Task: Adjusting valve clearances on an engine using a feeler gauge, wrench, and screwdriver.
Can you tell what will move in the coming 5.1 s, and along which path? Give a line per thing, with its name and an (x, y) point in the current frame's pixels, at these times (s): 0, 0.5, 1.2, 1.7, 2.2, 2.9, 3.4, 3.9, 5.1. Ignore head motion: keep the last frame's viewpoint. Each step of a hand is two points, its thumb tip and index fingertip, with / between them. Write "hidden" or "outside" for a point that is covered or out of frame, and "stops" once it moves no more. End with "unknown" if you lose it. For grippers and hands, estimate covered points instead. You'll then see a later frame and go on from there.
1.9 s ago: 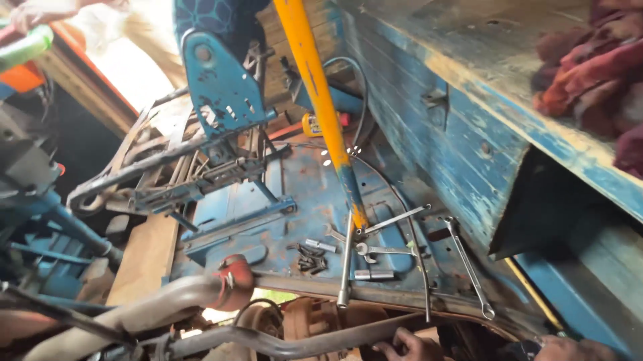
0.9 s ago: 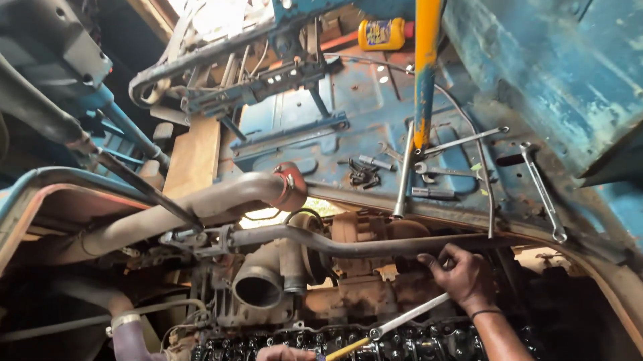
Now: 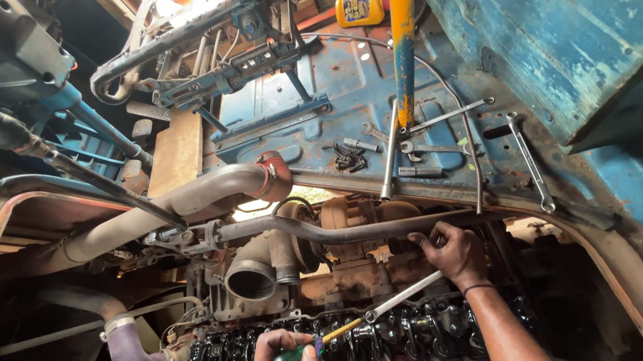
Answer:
green-handled screwdriver with yellow shaft: (320, 342) (320, 341) (323, 338) (334, 331) (340, 329) (326, 341) (332, 334) hidden hidden
long silver ring wrench: (407, 294) (407, 294) (407, 294) (410, 284) (398, 282) (401, 273) (431, 280) (426, 267) (410, 258)
left hand: (306, 339)/(288, 341) (308, 341)/(293, 341) (318, 335)/(307, 333) (338, 329)/(335, 319) (344, 328)/(342, 317) (338, 332)/(335, 323) (340, 330)/(339, 324) (335, 324)/(333, 311) (342, 336)/(338, 314)
right hand: (410, 240)/(436, 247) (407, 235)/(433, 242) (421, 221)/(440, 233) (485, 205)/(469, 215) (488, 221)/(491, 221) (427, 238)/(421, 238) (455, 270)/(457, 277) (451, 254)/(451, 259) (423, 230)/(426, 237)

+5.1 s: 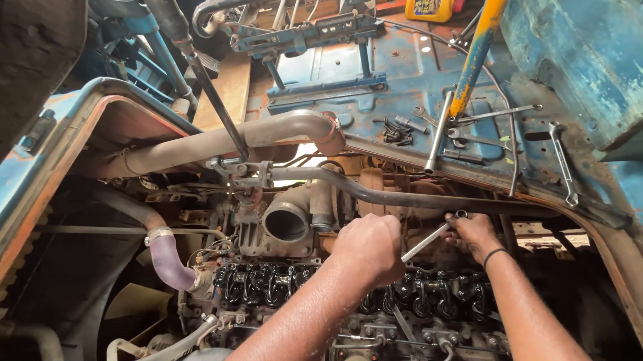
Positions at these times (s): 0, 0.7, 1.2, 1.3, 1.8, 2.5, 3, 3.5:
green-handled screwdriver with yellow shaft: hidden hidden hidden hidden hidden hidden (438, 217) (453, 267)
long silver ring wrench: (424, 244) (437, 243) (436, 267) (434, 269) (444, 281) (435, 259) (445, 257) (437, 281)
left hand: (388, 262)/(385, 246) (399, 270)/(410, 256) (401, 273)/(409, 256) (401, 270)/(406, 253) (397, 256)/(401, 247) (394, 251)/(393, 232) (439, 227)/(427, 202) (527, 276)/(514, 259)
right hand: (448, 215)/(449, 223) (453, 224)/(460, 231) (443, 259)/(455, 253) (445, 262)/(456, 260) (459, 281)/(462, 284) (443, 249)/(454, 253) (450, 257)/(462, 264) (469, 320)/(470, 310)

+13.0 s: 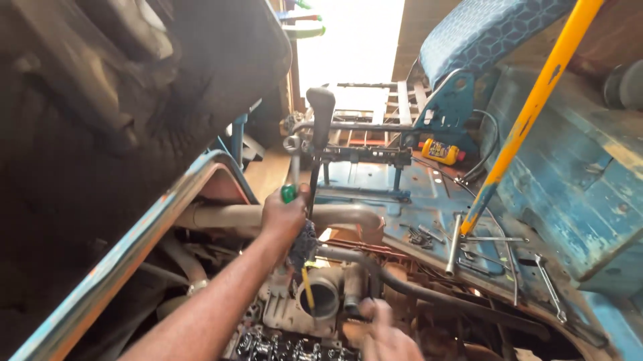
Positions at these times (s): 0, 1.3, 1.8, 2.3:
green-handled screwdriver with yellow shaft: (299, 246) (335, 257) (363, 264) (387, 261)
long silver ring wrench: (294, 175) (305, 180) (368, 238) hidden
dark blue rag: (304, 246) (334, 254) (380, 289) (404, 297)
left hand: (308, 186)/(305, 202) (324, 188)/(336, 213) (379, 250)/(380, 266) (403, 250)/(410, 267)
right hand: (372, 331)/(377, 302) (396, 289)/(392, 271) unknown

